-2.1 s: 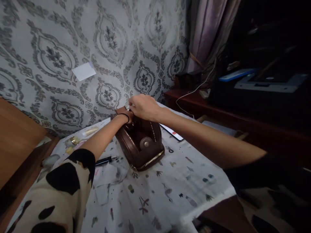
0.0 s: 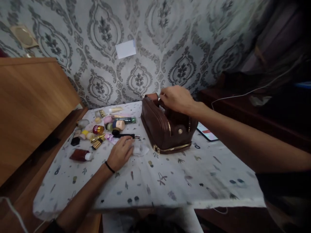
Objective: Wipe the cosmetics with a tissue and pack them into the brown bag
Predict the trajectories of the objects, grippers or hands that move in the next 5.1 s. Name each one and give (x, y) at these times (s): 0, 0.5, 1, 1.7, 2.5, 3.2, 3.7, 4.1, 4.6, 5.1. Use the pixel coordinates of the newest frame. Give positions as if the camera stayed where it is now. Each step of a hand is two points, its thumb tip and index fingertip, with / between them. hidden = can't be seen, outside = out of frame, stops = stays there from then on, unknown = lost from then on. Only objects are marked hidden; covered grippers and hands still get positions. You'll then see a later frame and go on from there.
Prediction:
white tissue: (139, 151) (139, 151) (139, 151) (139, 151) (131, 161) (130, 164) (130, 164) (130, 164) (122, 151) (129, 146)
wide frosted jar with gold lid: (100, 114) (100, 114) (100, 114) (100, 114) (101, 113) (101, 113) (128, 132) (138, 137) (137, 137) hidden
left hand: (132, 146)/(136, 141) (122, 141)/(125, 136) (117, 135)/(120, 133) (120, 128)/(119, 122) (103, 113)/(103, 110) (103, 110)/(100, 108) (125, 127)/(126, 126) (130, 147)/(130, 142) (127, 141)/(123, 145) (124, 134)/(124, 137)
right hand: (162, 97)/(162, 99) (132, 146)/(129, 140) (132, 147)/(129, 144) (129, 152)/(127, 150) (136, 152)/(133, 158) (130, 149)/(126, 144) (129, 147)/(133, 129) (131, 141)/(137, 131) (131, 141)/(136, 129) (128, 155)/(126, 144)

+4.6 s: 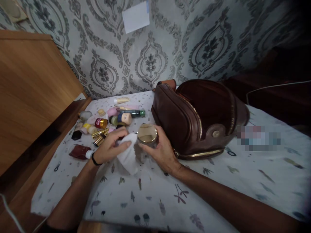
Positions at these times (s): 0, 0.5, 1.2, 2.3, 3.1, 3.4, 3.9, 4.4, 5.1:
white tissue: (128, 153) (136, 148) (144, 142) (141, 139) (141, 141) (135, 137) (146, 150) (141, 150) (120, 141)
wide frosted jar with gold lid: (147, 137) hidden hidden (143, 148) (142, 150) (143, 147) (143, 154) (142, 159) (135, 152)
left hand: (134, 142)/(129, 146) (131, 133)/(130, 135) (142, 146)/(138, 129) (140, 148)/(144, 130) (131, 135)/(134, 129) (122, 127)/(120, 129) (141, 150)/(142, 151) (138, 141)/(137, 144) (118, 126)/(115, 128)
right hand: (140, 142)/(146, 126) (135, 159)/(133, 145) (137, 152)/(139, 136) (145, 134)/(137, 139) (142, 144)/(138, 138) (145, 138)/(140, 137) (138, 153)/(137, 142) (134, 166)/(131, 149) (132, 166)/(131, 143)

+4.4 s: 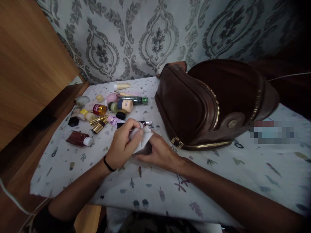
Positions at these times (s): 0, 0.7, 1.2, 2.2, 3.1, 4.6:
white tissue: (143, 138) (120, 129) (153, 134) (141, 129) (144, 122) (137, 131)
wide frosted jar with gold lid: (145, 148) (137, 141) (138, 142) (139, 144) (146, 135) (142, 133)
left hand: (141, 129)/(139, 132) (119, 110)/(115, 114) (147, 140)/(151, 131) (131, 122)/(128, 135) (141, 130)/(142, 112) (149, 142)/(143, 118)

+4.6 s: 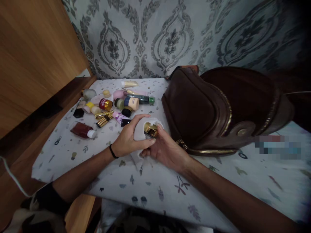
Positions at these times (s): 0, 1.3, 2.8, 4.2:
left hand: (155, 141)/(150, 117) (154, 139)/(146, 113) (137, 115)/(138, 124) (151, 135)/(149, 116)
right hand: (155, 123)/(142, 129) (152, 127)/(150, 128) (146, 134)/(146, 127) (157, 121)/(148, 130)

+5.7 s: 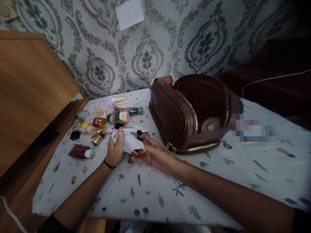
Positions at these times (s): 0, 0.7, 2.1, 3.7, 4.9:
white tissue: (130, 142) (129, 123) (173, 156) (172, 154) (81, 114)
wide frosted jar with gold lid: (133, 149) (151, 148) hidden hidden hidden
left hand: (121, 129)/(129, 131) (129, 122)/(128, 117) (167, 155)/(181, 154) (164, 154)/(175, 154) (82, 115)/(81, 106)
right hand: (139, 142)/(137, 140) (172, 155)/(150, 131) (183, 108)/(171, 105) unknown

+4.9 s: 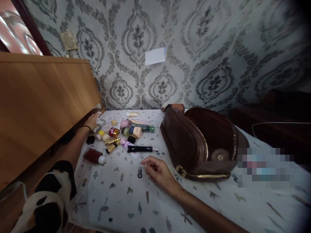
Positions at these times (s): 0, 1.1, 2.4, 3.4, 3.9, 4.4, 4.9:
white tissue: (100, 121) (112, 132) (146, 164) (140, 156) (141, 156) (145, 163) (144, 166)
small frosted jar with gold lid: (102, 123) (115, 120) (146, 155) (147, 162) (147, 162) (151, 155) (150, 157)
left hand: (100, 123)/(101, 115) (114, 120)/(114, 117) (145, 153)/(144, 144) (140, 143)/(142, 146) (141, 143)/(142, 146) (144, 149)/(146, 149) (145, 152)/(146, 151)
right hand: (143, 165)/(143, 166) (147, 158)/(143, 158) (147, 169)/(148, 152) (146, 169)/(147, 150) stops

